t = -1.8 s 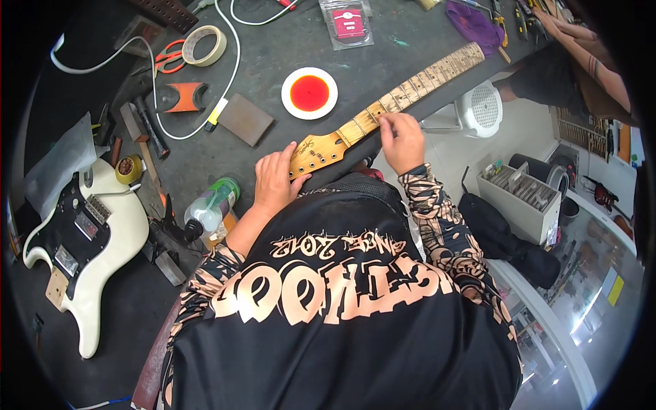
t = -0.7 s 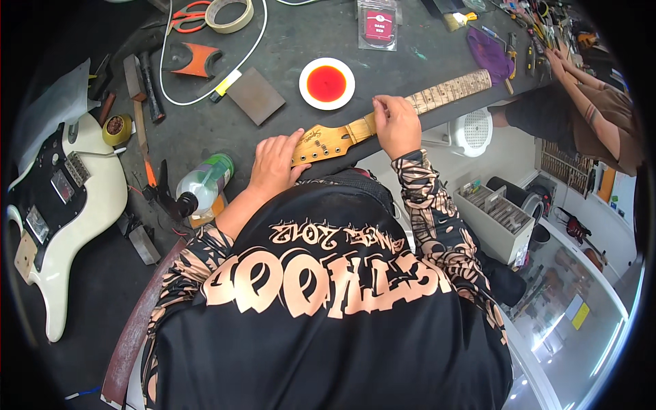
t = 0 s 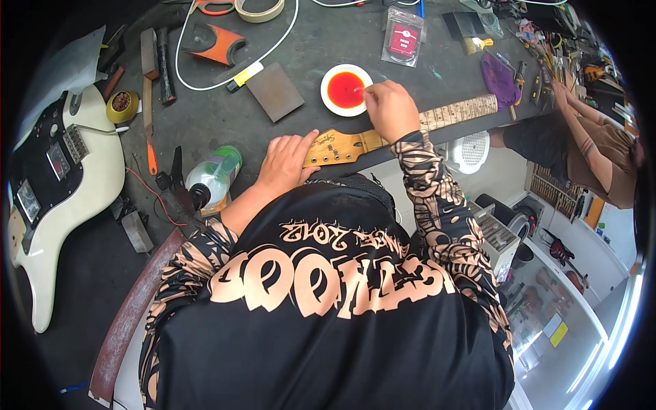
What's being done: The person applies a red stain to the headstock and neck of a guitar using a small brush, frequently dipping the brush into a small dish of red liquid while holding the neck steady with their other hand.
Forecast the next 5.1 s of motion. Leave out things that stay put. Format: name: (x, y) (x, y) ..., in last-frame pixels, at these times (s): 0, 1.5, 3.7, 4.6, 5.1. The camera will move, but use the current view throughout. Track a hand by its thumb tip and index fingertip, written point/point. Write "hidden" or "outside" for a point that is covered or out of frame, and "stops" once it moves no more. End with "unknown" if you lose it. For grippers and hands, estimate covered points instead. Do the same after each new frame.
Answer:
small stain-soaked applicator pad: (361, 90) (403, 130) (405, 116) (406, 129) (405, 122)
left hand: (315, 169)/(316, 131) (297, 167)/(299, 145) unknown
right hand: (367, 96)/(368, 96) (404, 134)/(407, 130) (408, 117)/(409, 116) (406, 132)/(409, 131) (405, 125)/(407, 124)

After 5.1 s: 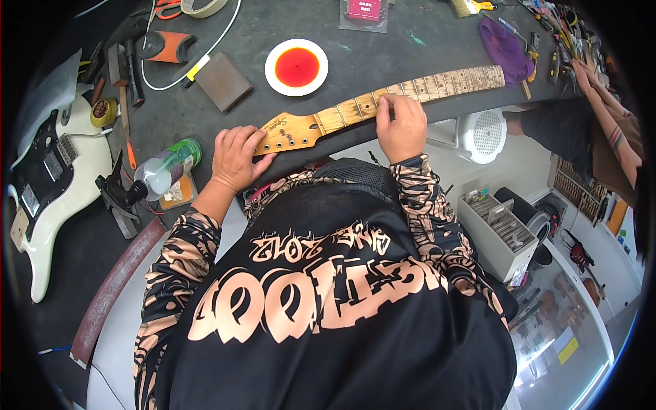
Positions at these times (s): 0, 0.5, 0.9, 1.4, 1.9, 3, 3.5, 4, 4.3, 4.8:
small stain-soaked applicator pad: (381, 97) (327, 73) (322, 72) (349, 65) (405, 105) (397, 100) (394, 97) (389, 91) (398, 85) (399, 84)
right hand: (382, 101)/(384, 99) (331, 77)/(334, 75) (324, 75)/(331, 75) (346, 61)/(342, 66) (407, 108)/(408, 105) (397, 104)/(399, 103) (395, 100)/(398, 98) (393, 95)/(395, 93) (393, 91)/(394, 89) (397, 90)/(398, 87)

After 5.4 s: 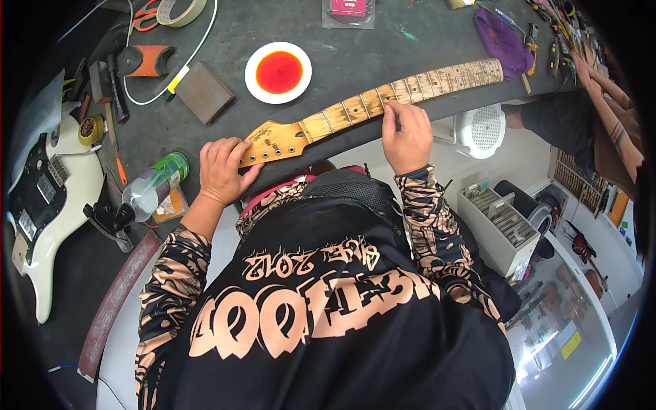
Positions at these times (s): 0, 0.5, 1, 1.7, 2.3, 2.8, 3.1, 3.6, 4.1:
small stain-soaked applicator pad: (386, 102) (390, 87) (380, 86) (381, 89) (383, 90) (404, 99) (399, 96) (392, 89) (401, 100)
right hand: (389, 108)/(391, 105) (391, 92)/(393, 91) (380, 89)/(383, 87) (383, 94)/(386, 89) (385, 94)/(387, 89) (407, 102)/(409, 97) (401, 99)/(403, 95) (392, 95)/(395, 93) (402, 104)/(404, 102)

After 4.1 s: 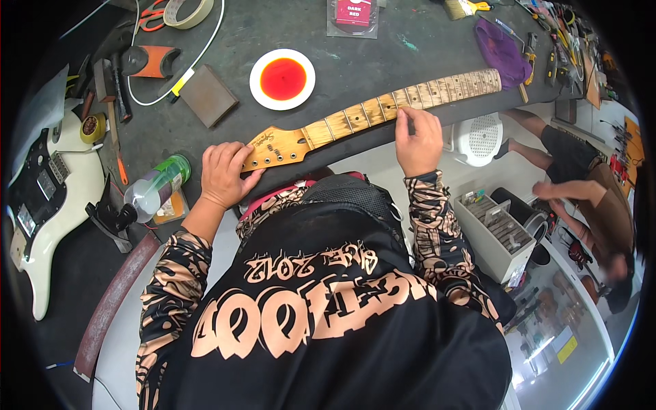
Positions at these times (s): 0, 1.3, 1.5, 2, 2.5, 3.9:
small stain-soaked applicator pad: (401, 109) (395, 97) (400, 94) (395, 91) (408, 103) (420, 105)
right hand: (401, 113)/(404, 110) (401, 98)/(402, 97) (402, 95)/(403, 93) (400, 92)/(401, 90) (411, 103)/(413, 101) (421, 107)/(422, 106)

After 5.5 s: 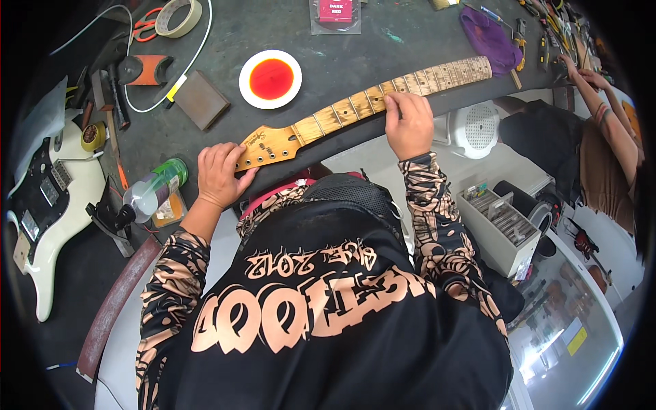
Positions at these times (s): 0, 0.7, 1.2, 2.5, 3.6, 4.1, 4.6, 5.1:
small stain-soaked applicator pad: (386, 96) (387, 94) (402, 97) (413, 95) (423, 90) (402, 93) (396, 96) (398, 89)
right hand: (389, 97)/(391, 95) (388, 97)/(391, 94) (400, 99)/(402, 96) (414, 99)/(416, 95) (422, 92)/(424, 90) (405, 95)/(407, 92) (397, 97)/(399, 95) (400, 92)/(401, 90)

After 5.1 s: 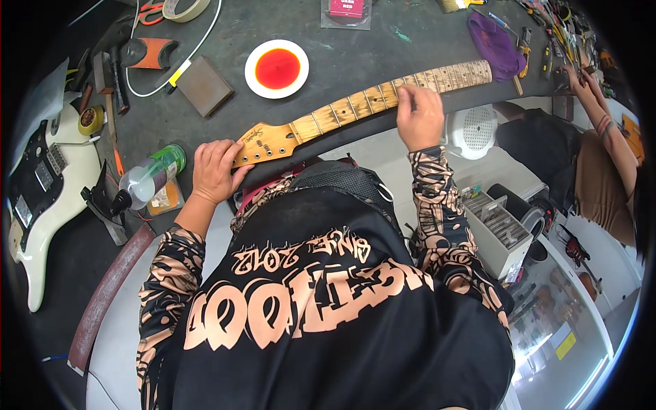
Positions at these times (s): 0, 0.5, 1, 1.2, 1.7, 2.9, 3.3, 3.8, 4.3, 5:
small stain-soaked applicator pad: (401, 88) (407, 80) (402, 79) (404, 78) (419, 98) (405, 91) (395, 80) (431, 88) (430, 92) (398, 82)
right hand: (403, 91)/(404, 89) (407, 83)/(409, 82) (401, 81)/(403, 80) (402, 81)/(404, 80) (417, 100)/(420, 99) (407, 91)/(409, 90) (397, 80)/(399, 80) (429, 89)/(432, 88) (429, 92)/(433, 90) (399, 84)/(402, 82)

